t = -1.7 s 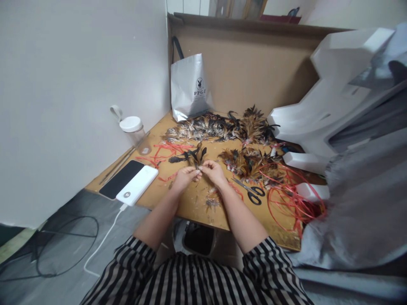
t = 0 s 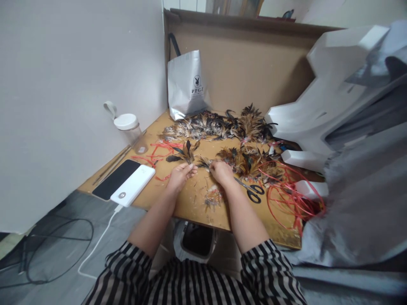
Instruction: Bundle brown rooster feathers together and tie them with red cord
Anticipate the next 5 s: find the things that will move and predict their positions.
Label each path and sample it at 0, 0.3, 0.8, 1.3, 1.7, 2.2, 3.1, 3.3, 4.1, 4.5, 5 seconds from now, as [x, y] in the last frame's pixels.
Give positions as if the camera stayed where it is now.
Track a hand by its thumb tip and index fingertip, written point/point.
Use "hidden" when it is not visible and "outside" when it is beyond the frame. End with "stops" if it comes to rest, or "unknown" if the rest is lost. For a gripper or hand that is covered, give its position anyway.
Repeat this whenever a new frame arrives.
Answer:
right hand: [213, 168]/[210, 168] [207, 163]/[206, 166] [196, 167]/[196, 169] [195, 170]/[195, 173] [197, 166]/[200, 168] [208, 163]/[208, 164] [203, 166]/[205, 168] [199, 166]/[203, 167] stops

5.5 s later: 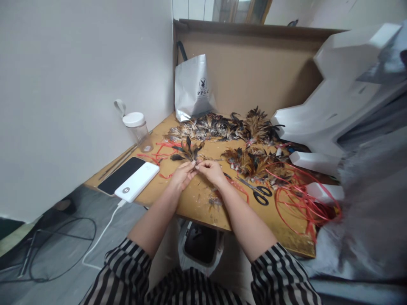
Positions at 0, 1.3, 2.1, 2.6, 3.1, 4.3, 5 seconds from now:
bunch of brown and black rooster feathers: [190, 152] [189, 153] [197, 155] [191, 153] stops
left hand: [196, 163]/[197, 162] [195, 164]/[195, 163] [203, 169]/[205, 170] [197, 164]/[199, 163] stops
right hand: [196, 167]/[197, 169] [205, 178]/[207, 181] [202, 164]/[208, 166] [199, 169]/[198, 163] [199, 167]/[200, 165] [222, 165]/[220, 166] [216, 160]/[213, 159]

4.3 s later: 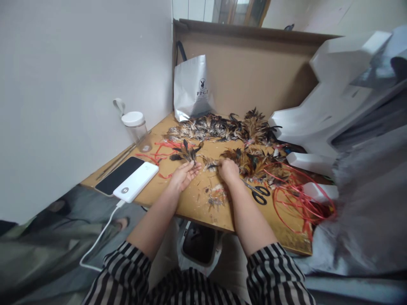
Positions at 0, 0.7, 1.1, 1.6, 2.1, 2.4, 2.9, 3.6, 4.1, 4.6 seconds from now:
bunch of brown and black rooster feathers: [188, 153] [189, 154] [196, 157] [192, 155] [195, 155] [195, 155] [196, 155] [189, 153] [191, 155] [192, 155]
left hand: [194, 163]/[195, 163] [196, 165]/[197, 164] [201, 170]/[203, 170] [197, 165]/[199, 164] [200, 167]/[201, 168] [199, 166]/[201, 166] [201, 167]/[201, 169] [195, 163]/[196, 164] [198, 166]/[200, 166] [198, 167]/[201, 166]
right hand: [221, 166]/[219, 166] [216, 160]/[213, 159] [212, 161]/[209, 161] [213, 165]/[211, 163] [203, 163]/[205, 165] [203, 160]/[204, 163] [204, 159]/[205, 162] [214, 169]/[213, 170] [208, 161]/[207, 162] [204, 161]/[203, 162]

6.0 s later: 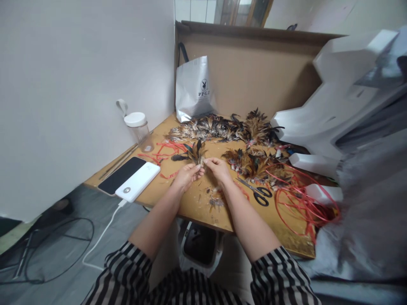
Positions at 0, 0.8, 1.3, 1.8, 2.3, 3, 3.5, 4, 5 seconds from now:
right hand: [205, 161]/[205, 163] [206, 169]/[206, 170] [210, 159]/[209, 161] [210, 158]/[209, 158] [207, 172]/[207, 174] [207, 166]/[208, 168] [203, 165]/[206, 166] [203, 165]/[207, 166] [216, 171]/[217, 173]

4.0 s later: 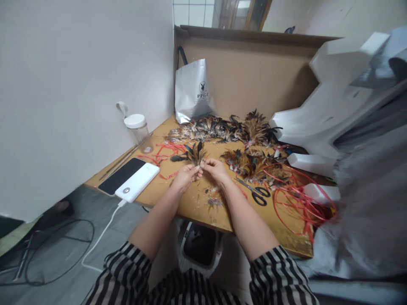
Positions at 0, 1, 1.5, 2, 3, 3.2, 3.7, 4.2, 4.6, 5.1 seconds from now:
right hand: [201, 165]/[205, 166] [214, 171]/[216, 174] [210, 167]/[211, 170] [204, 162]/[204, 164] [202, 162]/[202, 167] [201, 165]/[202, 167] [202, 164]/[206, 168] [201, 164]/[205, 167] stops

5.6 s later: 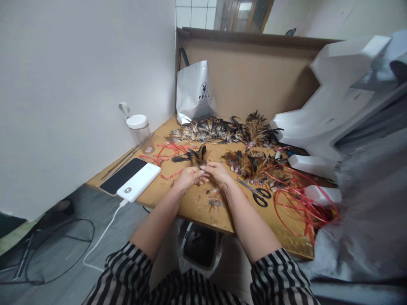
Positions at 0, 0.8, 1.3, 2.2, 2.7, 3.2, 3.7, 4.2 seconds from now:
left hand: [206, 173]/[208, 175] [205, 172]/[205, 171] [205, 172]/[206, 174] [198, 168]/[201, 166] stops
right hand: [202, 167]/[206, 171] [201, 166]/[205, 170] [201, 167]/[206, 172] [200, 171]/[197, 161] [201, 170]/[201, 162] [221, 169]/[221, 172] [216, 174]/[217, 176] [204, 166]/[204, 168]

